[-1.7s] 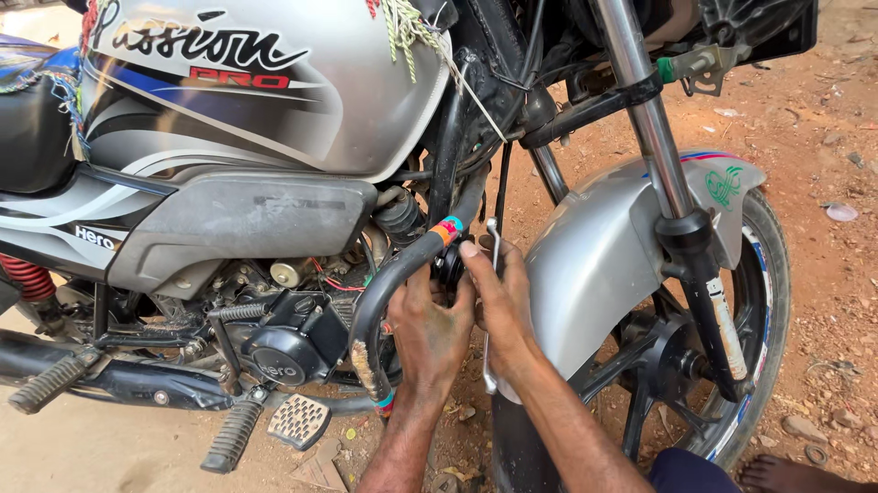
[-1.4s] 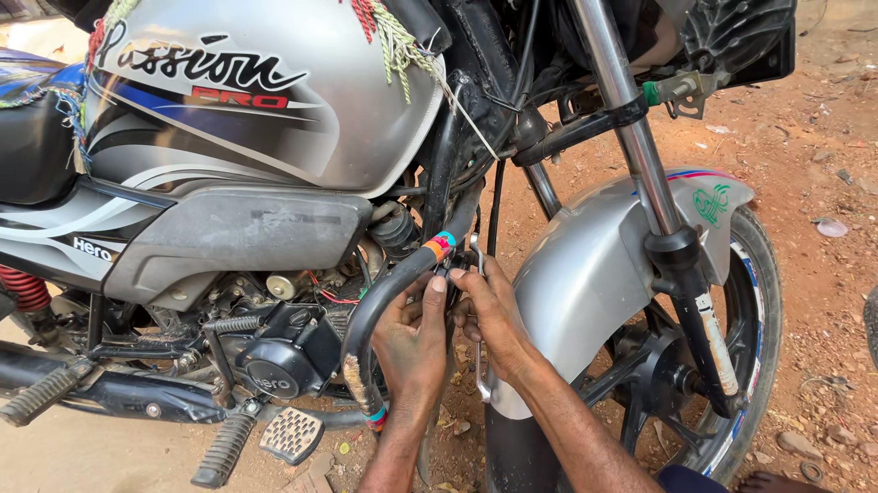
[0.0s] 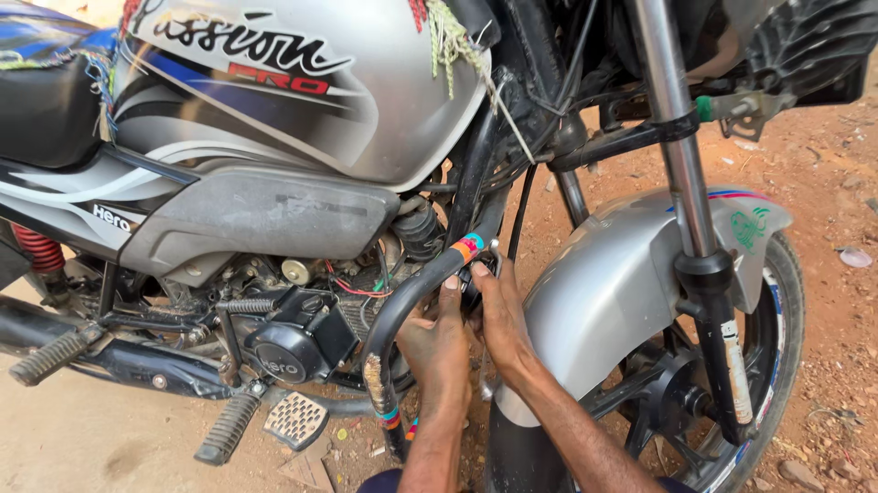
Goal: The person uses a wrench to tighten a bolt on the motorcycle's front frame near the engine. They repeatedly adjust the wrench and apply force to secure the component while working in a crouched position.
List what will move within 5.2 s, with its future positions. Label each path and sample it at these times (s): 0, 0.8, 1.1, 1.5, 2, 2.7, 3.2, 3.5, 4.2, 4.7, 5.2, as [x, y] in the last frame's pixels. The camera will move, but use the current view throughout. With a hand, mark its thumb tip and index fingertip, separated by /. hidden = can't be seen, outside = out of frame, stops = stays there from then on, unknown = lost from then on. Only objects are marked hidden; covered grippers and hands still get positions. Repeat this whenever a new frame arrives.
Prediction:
silver wrench: [488, 320] [489, 317] [488, 317] [481, 323] [493, 327] [486, 303] [485, 306] [487, 296] [485, 307] [489, 295] [485, 303]
round black horn: [468, 285] [468, 275] [470, 275] [470, 281] [473, 273] [487, 277] stops
left hand: [452, 279]/[449, 276] [469, 265]/[462, 265] [464, 262]/[456, 268] [458, 274]/[451, 279] [482, 295]/[443, 266] [493, 291]/[460, 269] [497, 291]/[466, 260] [495, 290]/[463, 264] [494, 290]/[461, 265] [497, 294]/[464, 271] [493, 298]/[461, 282]
right hand: [480, 267]/[474, 259] [489, 255]/[465, 269] [489, 261]/[470, 257] [486, 264]/[470, 276] [511, 268]/[474, 291] [510, 243]/[493, 246] [504, 249]/[486, 260] [509, 263]/[488, 267] [503, 255]/[480, 266] [514, 244]/[493, 258] [506, 253]/[473, 262]

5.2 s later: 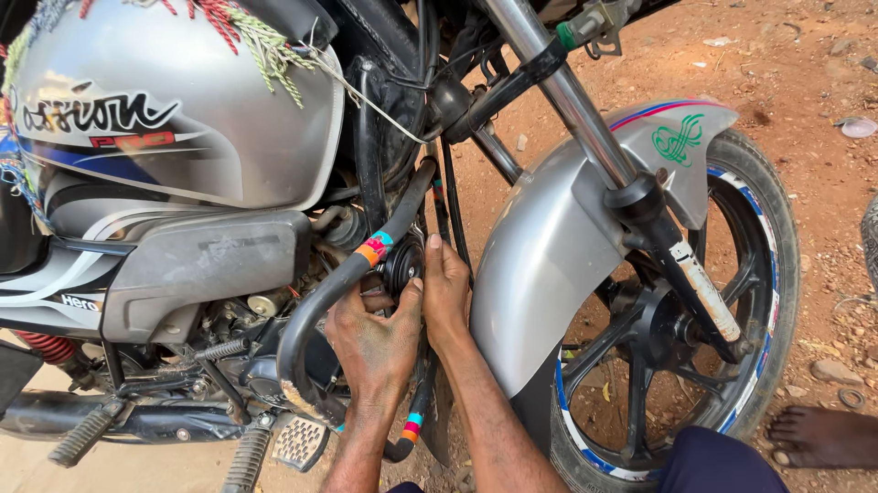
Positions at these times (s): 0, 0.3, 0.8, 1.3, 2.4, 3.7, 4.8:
silver wrench: [428, 288] [429, 281] [428, 278] [431, 278] [433, 279] [438, 309] [440, 270]
right hand: [434, 234]/[409, 250] [438, 234]/[416, 250] [433, 228]/[417, 249] [439, 223]/[424, 245] [438, 219]/[426, 236] [437, 247]/[416, 261] [447, 238]/[428, 255]

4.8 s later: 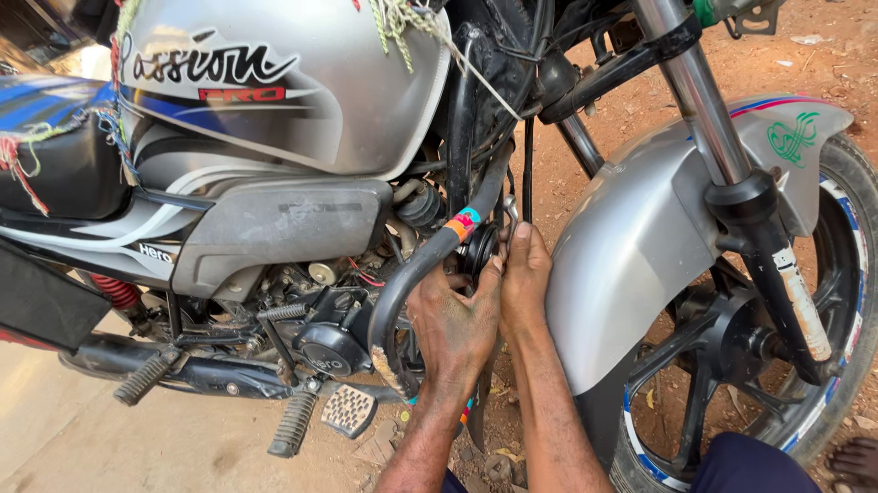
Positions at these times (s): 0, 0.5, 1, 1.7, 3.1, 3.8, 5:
silver wrench: [509, 255] [506, 249] [501, 255] [502, 265] [508, 252] [500, 273] [503, 266]
right hand: [520, 221]/[497, 238] [513, 202]/[498, 213] [512, 210]/[494, 225] [515, 217]/[496, 234] [515, 201]/[506, 203] [509, 230]/[493, 237] [510, 222]/[494, 231]

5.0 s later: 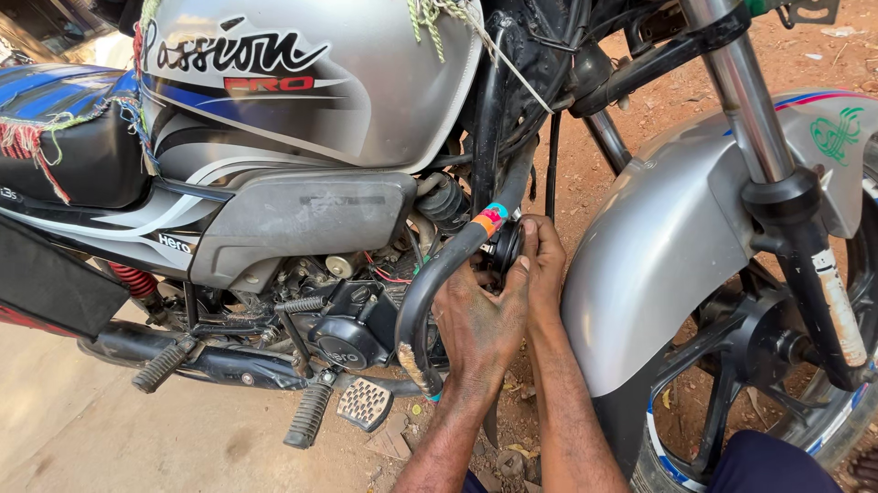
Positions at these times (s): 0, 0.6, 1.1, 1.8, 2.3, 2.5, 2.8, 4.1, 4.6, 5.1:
silver wrench: [523, 263] [531, 256] [534, 256] [539, 255] [536, 248] [537, 239] [536, 231] hidden hidden hidden
round black horn: [503, 245] [505, 241] [506, 240] [500, 248] [496, 244] [496, 245] [495, 244] [497, 247] [496, 248] [489, 258]
left hand: [523, 266]/[481, 242] [525, 264]/[481, 243] [521, 261]/[480, 237] [516, 266]/[473, 241] [514, 264]/[463, 234] [514, 262]/[470, 238] [513, 263]/[472, 238] [516, 266]/[473, 243] [516, 266]/[469, 243] [510, 271]/[460, 240]
right hand: [532, 219]/[515, 228] [536, 207]/[523, 233] [510, 249]/[513, 214] [536, 246]/[533, 219] [532, 244]/[514, 203] [538, 240]/[531, 196] [550, 230]/[539, 192] [551, 229]/[533, 218] [540, 245]/[524, 239] [545, 237]/[530, 219]

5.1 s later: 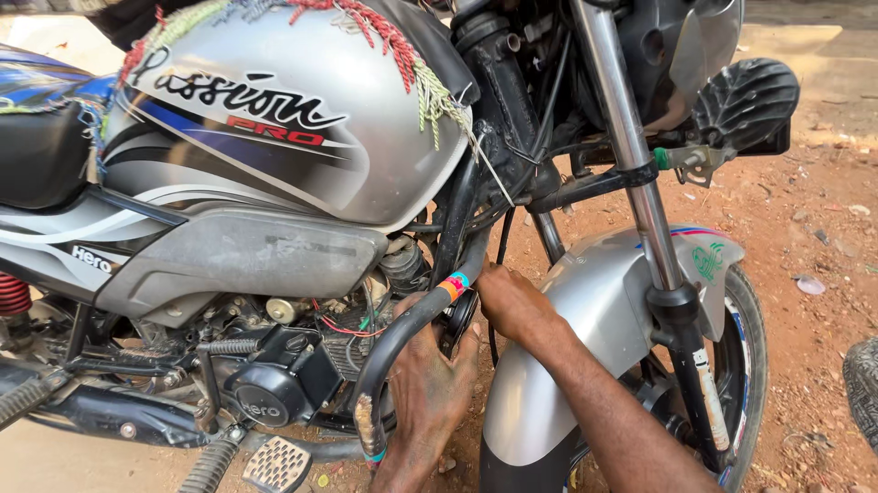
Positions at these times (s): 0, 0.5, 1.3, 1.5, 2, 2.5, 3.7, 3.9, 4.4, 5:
left hand: [477, 326]/[436, 294] [476, 338]/[425, 289] [463, 330]/[421, 287] [461, 330]/[418, 282] [479, 330]/[436, 282] [476, 328]/[428, 277] [475, 330]/[428, 279] [477, 331]/[427, 279] [475, 333]/[425, 283] [477, 330]/[433, 287]
right hand: [499, 300]/[488, 282] [488, 310]/[482, 304] [492, 289]/[484, 284] [488, 290]/[480, 280] [505, 297]/[497, 289] [488, 302]/[480, 294] [506, 278]/[494, 270] [486, 302]/[481, 300] [506, 300]/[497, 286] [501, 288]/[490, 280]

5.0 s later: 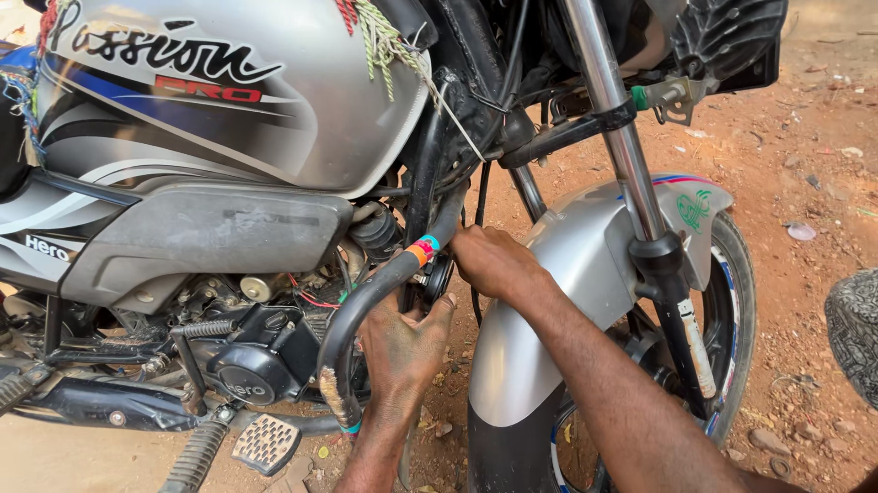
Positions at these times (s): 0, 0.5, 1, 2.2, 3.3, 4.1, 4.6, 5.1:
left hand: [448, 301]/[401, 259] [457, 294]/[421, 263] [458, 284]/[426, 263] [457, 291]/[428, 262] [450, 290]/[416, 258] [452, 289]/[421, 266] [448, 293]/[417, 268] [446, 294]/[417, 277]
right hand: [476, 257]/[465, 250] [465, 277]/[458, 261] [484, 262]/[466, 230] [482, 257]/[468, 226] [476, 247]/[465, 235] [479, 268]/[468, 247] [471, 244]/[464, 238] [480, 248]/[476, 247]

